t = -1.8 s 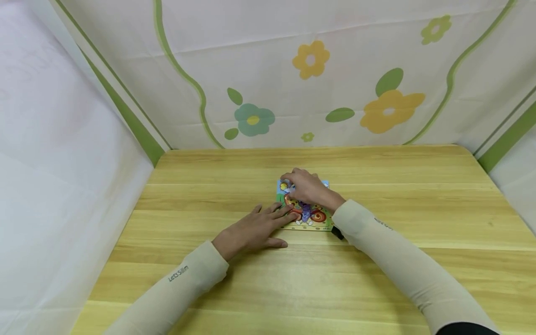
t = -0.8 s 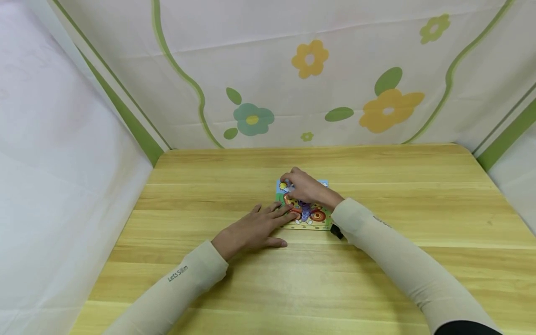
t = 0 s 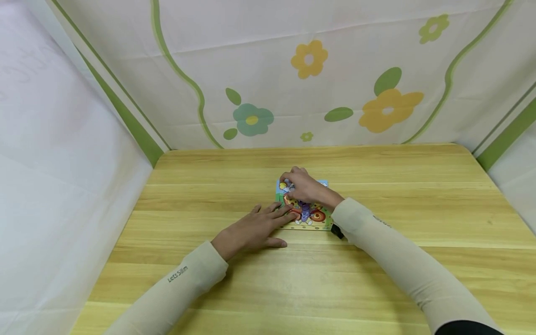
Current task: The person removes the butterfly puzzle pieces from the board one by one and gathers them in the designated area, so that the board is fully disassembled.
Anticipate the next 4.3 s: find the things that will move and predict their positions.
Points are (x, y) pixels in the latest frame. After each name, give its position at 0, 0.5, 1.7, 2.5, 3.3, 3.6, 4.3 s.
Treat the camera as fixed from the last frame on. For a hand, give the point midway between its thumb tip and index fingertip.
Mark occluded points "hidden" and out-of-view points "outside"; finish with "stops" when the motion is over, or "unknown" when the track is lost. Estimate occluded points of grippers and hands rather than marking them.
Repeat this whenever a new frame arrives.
puzzle piece with yellow sun: (286, 187) (288, 185) (289, 188) (293, 186) (323, 172) (332, 168) (337, 167)
right hand: (282, 190) (282, 191) (286, 189) (290, 186) (324, 170) (334, 167) (340, 165)

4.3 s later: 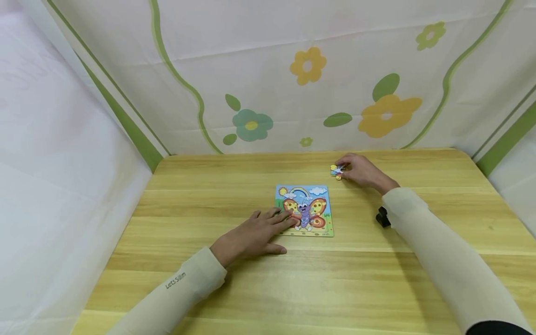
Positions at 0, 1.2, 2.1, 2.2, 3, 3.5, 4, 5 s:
right hand: (340, 169) (341, 168) (312, 182) (309, 184) (296, 196) stops

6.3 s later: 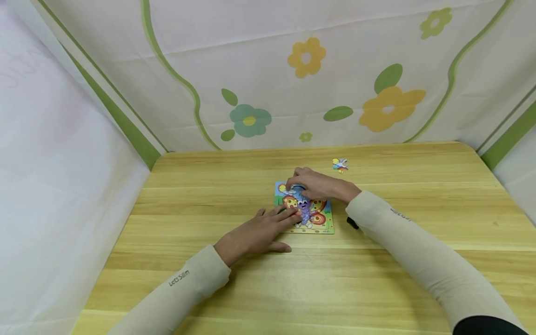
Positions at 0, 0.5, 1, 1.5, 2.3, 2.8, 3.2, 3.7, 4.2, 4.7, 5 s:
blue puzzle piece with rainbow: (299, 190) (299, 190) (299, 189) (300, 189) (303, 187) (319, 177) (340, 168) (359, 163) (362, 163) stops
right hand: (293, 194) (294, 194) (294, 194) (296, 197) (297, 192) (317, 180) (339, 172) (357, 166) (362, 167) stops

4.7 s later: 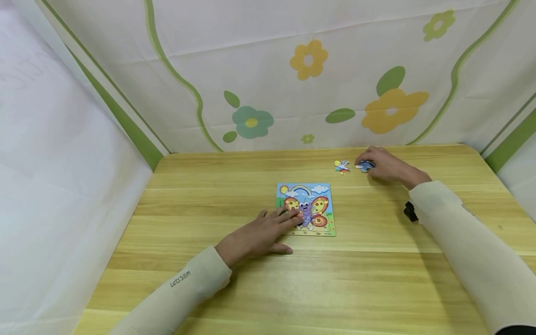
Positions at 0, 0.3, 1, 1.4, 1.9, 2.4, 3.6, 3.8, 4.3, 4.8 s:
right hand: (366, 169) (366, 167) (366, 167) (360, 166) (338, 173) (320, 188) (316, 199) stops

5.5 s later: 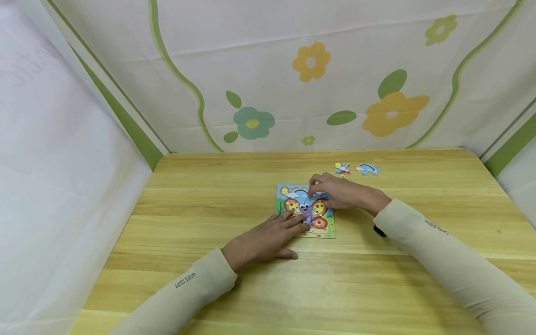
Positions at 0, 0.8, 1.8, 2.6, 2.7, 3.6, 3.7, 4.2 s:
puzzle piece with cloud and wing tip: (320, 195) (320, 195) (320, 195) (327, 189) (330, 188) (370, 174) (375, 172) (387, 169)
right hand: (317, 203) (317, 203) (317, 203) (325, 193) (328, 192) (368, 178) (372, 176) (385, 173)

